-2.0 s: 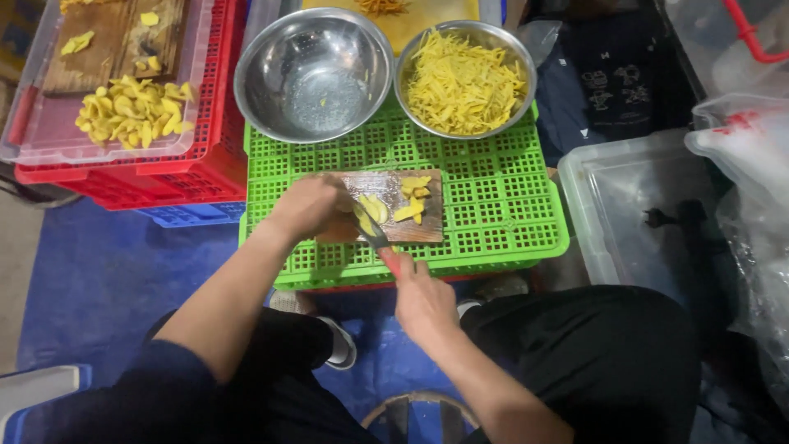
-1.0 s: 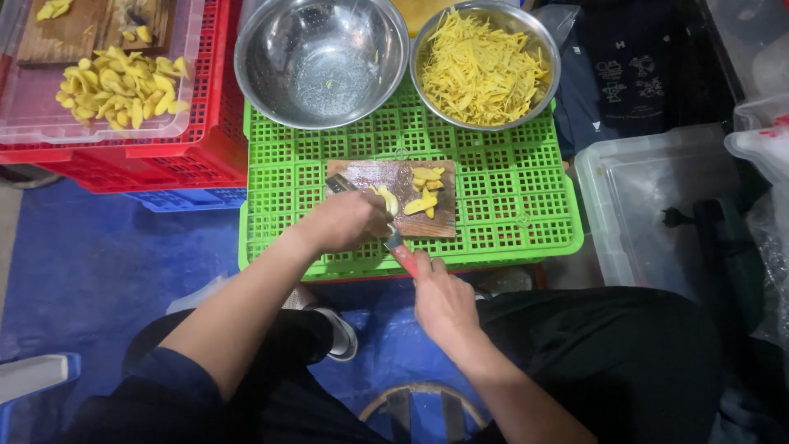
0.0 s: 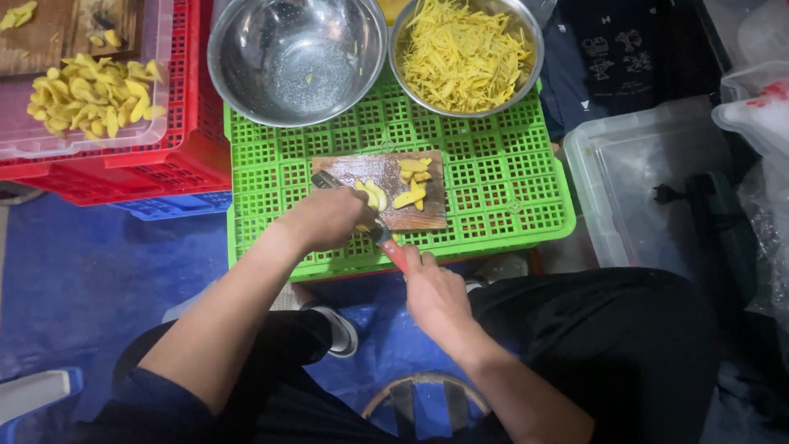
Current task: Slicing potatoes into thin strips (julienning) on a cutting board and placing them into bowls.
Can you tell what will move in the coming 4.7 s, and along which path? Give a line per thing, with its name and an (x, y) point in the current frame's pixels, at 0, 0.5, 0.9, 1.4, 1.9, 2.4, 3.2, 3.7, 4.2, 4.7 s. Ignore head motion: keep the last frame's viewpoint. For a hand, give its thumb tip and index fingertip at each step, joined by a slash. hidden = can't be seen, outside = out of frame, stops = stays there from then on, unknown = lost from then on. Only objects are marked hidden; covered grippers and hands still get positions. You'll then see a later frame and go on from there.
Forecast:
knife with red handle: (382, 237) (384, 236) (384, 237) (397, 250) (416, 275) (404, 243) (401, 232) (404, 229) (384, 236) (374, 239)
stack of yellow potato slices: (372, 195) (372, 195) (372, 195) (378, 198) (374, 193) (354, 198) (343, 200) stops
left hand: (349, 226)/(367, 226) (358, 217)/(375, 207) (359, 226)/(373, 224) (368, 197)/(382, 194) (368, 205)/(370, 190) (347, 200)/(351, 198) (347, 219)/(339, 189) (340, 205)/(333, 193) (339, 199)/(336, 199) (340, 200)/(341, 198)
right hand: (410, 277)/(411, 250) (410, 276)/(412, 249) (410, 278)/(412, 251) (430, 299)/(430, 267) (465, 324)/(451, 285) (430, 295)/(421, 254) (416, 281)/(417, 247) (416, 285)/(420, 248) (402, 289)/(405, 248) (400, 295)/(397, 249)

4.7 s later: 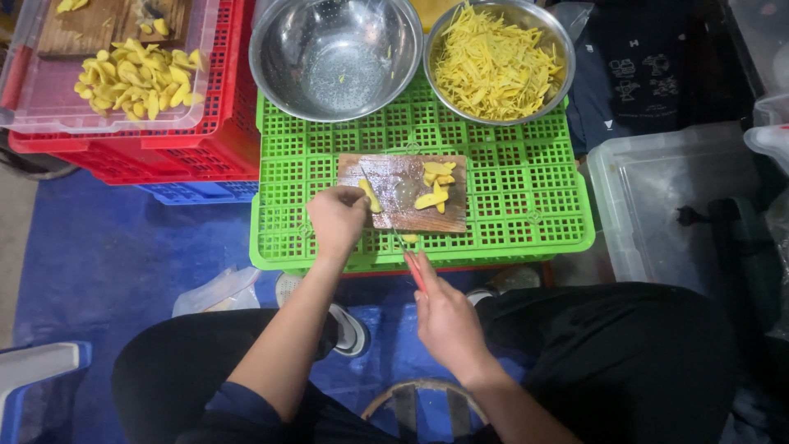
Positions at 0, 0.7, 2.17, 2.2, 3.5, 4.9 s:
knife with red handle: (398, 238) (399, 237) (391, 224) (392, 223) (390, 223) (385, 224)
right hand: (419, 295)/(419, 249) (418, 293)/(422, 247) (408, 274)/(408, 230) (412, 275)/(410, 230) (407, 272)/(399, 227) (402, 272)/(394, 226)

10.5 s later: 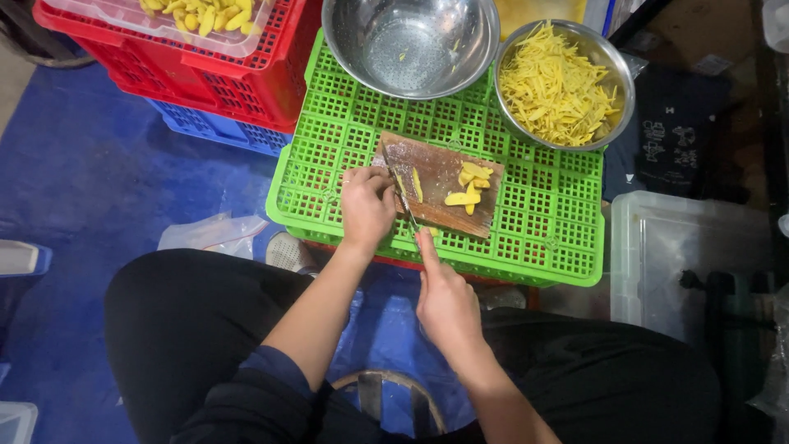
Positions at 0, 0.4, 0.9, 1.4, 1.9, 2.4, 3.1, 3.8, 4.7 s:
knife with red handle: (412, 220) (416, 223) (413, 218) (418, 237) (421, 229) (420, 233) (471, 188) (572, 132) (629, 152)
stack of yellow potato slices: (401, 186) (401, 187) (405, 184) (412, 210) (407, 199) (407, 199) (452, 150) hidden hidden
left hand: (391, 189)/(392, 186) (391, 189)/(391, 187) (375, 186)/(383, 178) (397, 205)/(425, 183) (381, 202)/(403, 188) (391, 208)/(418, 178) (399, 97)/(438, 60) (503, 85)/(521, 68) (522, 93)/(548, 78)
right hand: (425, 276)/(423, 229) (426, 273)/(425, 226) (428, 270)/(424, 227) (432, 291)/(423, 253) (439, 279)/(425, 245) (434, 286)/(424, 249) (491, 244)/(485, 211) (595, 169)/(582, 169) (671, 203)/(676, 168)

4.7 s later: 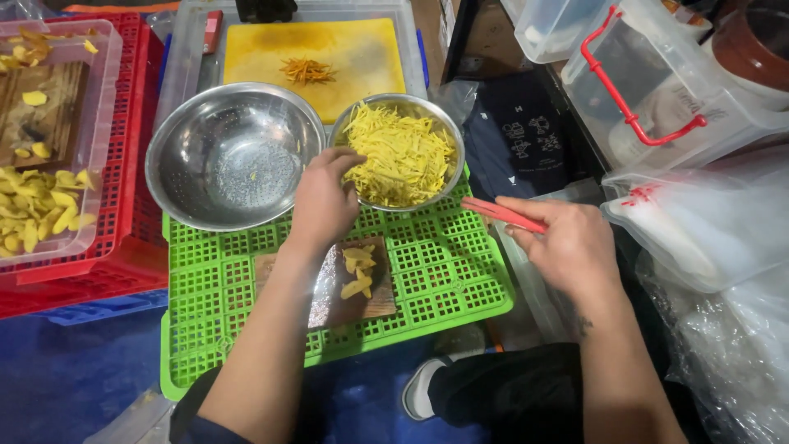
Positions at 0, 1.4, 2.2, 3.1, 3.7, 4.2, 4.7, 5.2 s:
knife with red handle: (459, 200) (480, 184) (486, 173) (492, 166) (482, 174) (488, 167) (474, 141) (412, 208)
small bunch of yellow potato slices: (355, 287) (355, 287) (355, 287) (355, 287) (355, 287) (355, 287) (355, 287) (325, 288)
left hand: (349, 185)/(365, 163) (381, 195)/(405, 148) (380, 182)/(387, 165) (426, 197)/(435, 174) (389, 160)/(404, 140) (379, 154)/(381, 144) (311, 232)/(315, 220) (353, 286)/(353, 273)
right hand: (512, 231)/(500, 200) (563, 230)/(531, 190) (553, 225)/(539, 185) (544, 219)/(535, 185) (540, 223)/(526, 191) (540, 217)/(533, 184) (510, 194)/(496, 188) (444, 281)/(431, 244)

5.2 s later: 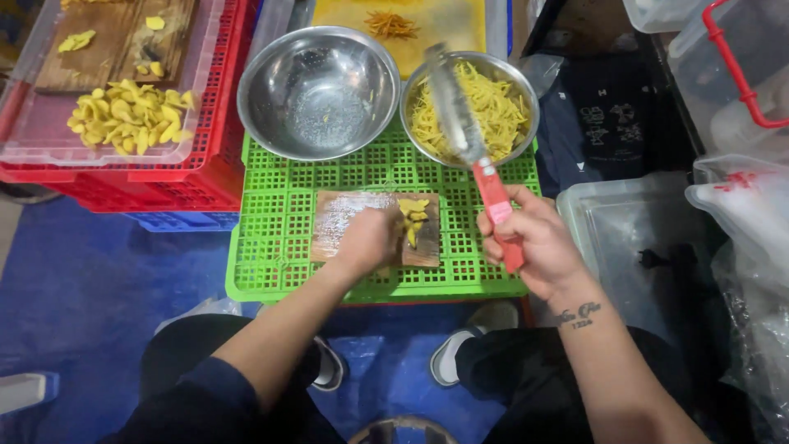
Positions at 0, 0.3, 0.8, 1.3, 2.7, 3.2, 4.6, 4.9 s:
knife with red handle: (476, 155) (406, 242) (398, 267) (367, 277) (383, 267) (388, 265) (384, 263) (389, 268)
small bunch of yellow potato slices: (375, 228) (359, 225) (355, 229) (314, 218) (366, 226) stops
left hand: (400, 233)/(401, 222) (357, 234)/(351, 216) (354, 243)/(352, 229) (316, 232)/(311, 218) (370, 237)/(365, 231) stops
right hand: (495, 230)/(488, 195) (437, 290)/(434, 246) (420, 322)/(412, 276) (391, 326)/(382, 282) (400, 327)/(394, 282) (405, 323)/(398, 279) (401, 317)/(392, 274) (406, 323)/(398, 280)

